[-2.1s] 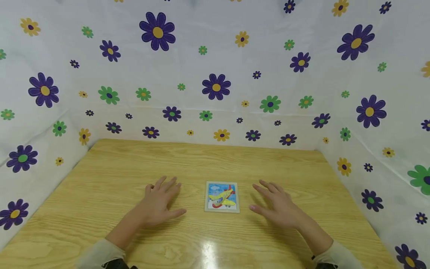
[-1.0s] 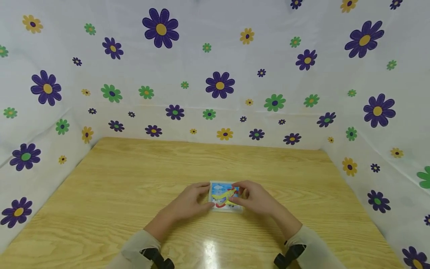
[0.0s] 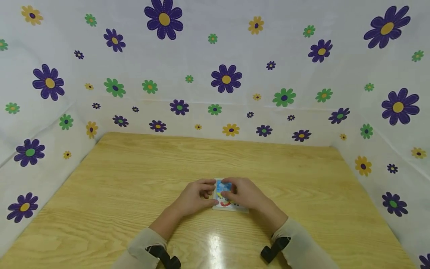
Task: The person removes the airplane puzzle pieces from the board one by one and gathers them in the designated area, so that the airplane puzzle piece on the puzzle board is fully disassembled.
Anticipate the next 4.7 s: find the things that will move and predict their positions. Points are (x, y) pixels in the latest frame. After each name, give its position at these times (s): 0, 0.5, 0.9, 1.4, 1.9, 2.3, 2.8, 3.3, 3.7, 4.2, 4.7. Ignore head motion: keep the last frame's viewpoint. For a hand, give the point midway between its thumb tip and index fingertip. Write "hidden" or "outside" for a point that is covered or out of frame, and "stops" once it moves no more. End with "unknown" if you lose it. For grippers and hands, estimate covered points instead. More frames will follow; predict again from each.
blue puzzle piece with white cloud: (222, 185) (222, 185) (222, 185) (222, 184) (225, 184) (241, 184) (253, 184) (253, 186) (252, 186) (256, 185) (256, 185)
right hand: (222, 186) (222, 186) (222, 184) (222, 183) (227, 181) (241, 181) (253, 180) (254, 181) (254, 179) (242, 181) (226, 186)

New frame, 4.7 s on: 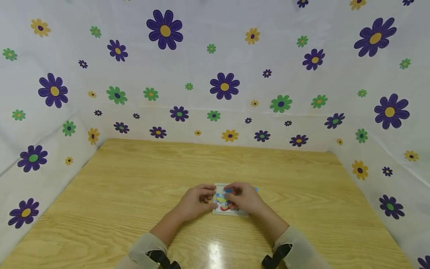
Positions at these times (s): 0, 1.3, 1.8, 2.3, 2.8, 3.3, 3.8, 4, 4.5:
blue sky puzzle piece: (228, 191) (232, 190) (232, 189) (231, 189) (231, 190) (232, 189) (245, 190) (254, 188) (266, 191)
right hand: (225, 190) (227, 187) (229, 187) (231, 186) (232, 188) (234, 187) (248, 187) (254, 186) (265, 188)

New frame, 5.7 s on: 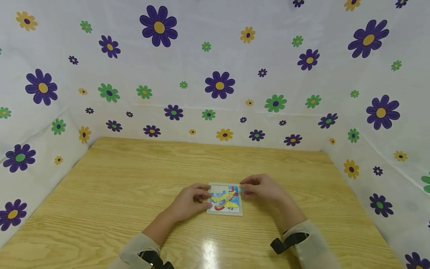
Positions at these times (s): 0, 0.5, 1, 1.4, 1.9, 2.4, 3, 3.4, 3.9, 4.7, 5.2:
puzzle piece with red airplane tail: (234, 191) (234, 191) (236, 189) (236, 188) (242, 189) (262, 190) (279, 190) stops
right hand: (242, 184) (229, 192) (229, 191) (232, 185) (242, 185) (260, 184) (276, 186) (277, 187) (266, 186) (228, 191) (219, 194)

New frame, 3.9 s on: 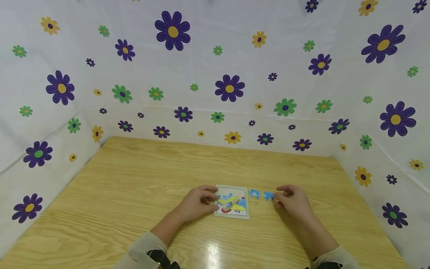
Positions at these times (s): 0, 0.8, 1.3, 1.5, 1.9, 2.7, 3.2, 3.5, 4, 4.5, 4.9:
puzzle piece with yellow wingtip: (222, 200) (222, 200) (222, 200) (222, 200) (223, 200) (226, 201) (241, 201) (254, 199) (254, 202) stops
right hand: (274, 190) (235, 194) (226, 197) (225, 198) (225, 198) (231, 197) (245, 198) (254, 195) (254, 200) (255, 201) (253, 198)

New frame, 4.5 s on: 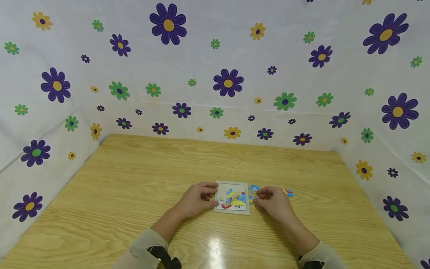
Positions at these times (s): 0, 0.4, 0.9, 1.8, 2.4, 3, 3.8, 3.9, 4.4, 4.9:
puzzle piece with yellow fuselage: (232, 196) (232, 196) (232, 196) (231, 195) (232, 195) (233, 194) (239, 199) (240, 199) (255, 199) (267, 198)
right hand: (255, 196) (253, 193) (238, 192) (230, 193) (231, 191) (232, 191) (241, 196) (243, 196) (257, 195) (270, 196)

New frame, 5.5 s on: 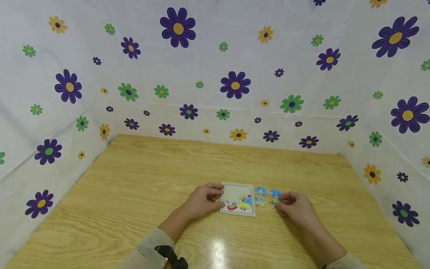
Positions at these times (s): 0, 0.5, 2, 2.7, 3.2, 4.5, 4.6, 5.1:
blue and yellow edge puzzle piece: (247, 200) (247, 200) (247, 198) (246, 200) (246, 200) (278, 202) (281, 202) (295, 204)
right hand: (276, 201) (271, 196) (247, 197) (250, 195) (249, 196) (279, 198) (282, 198) (292, 200)

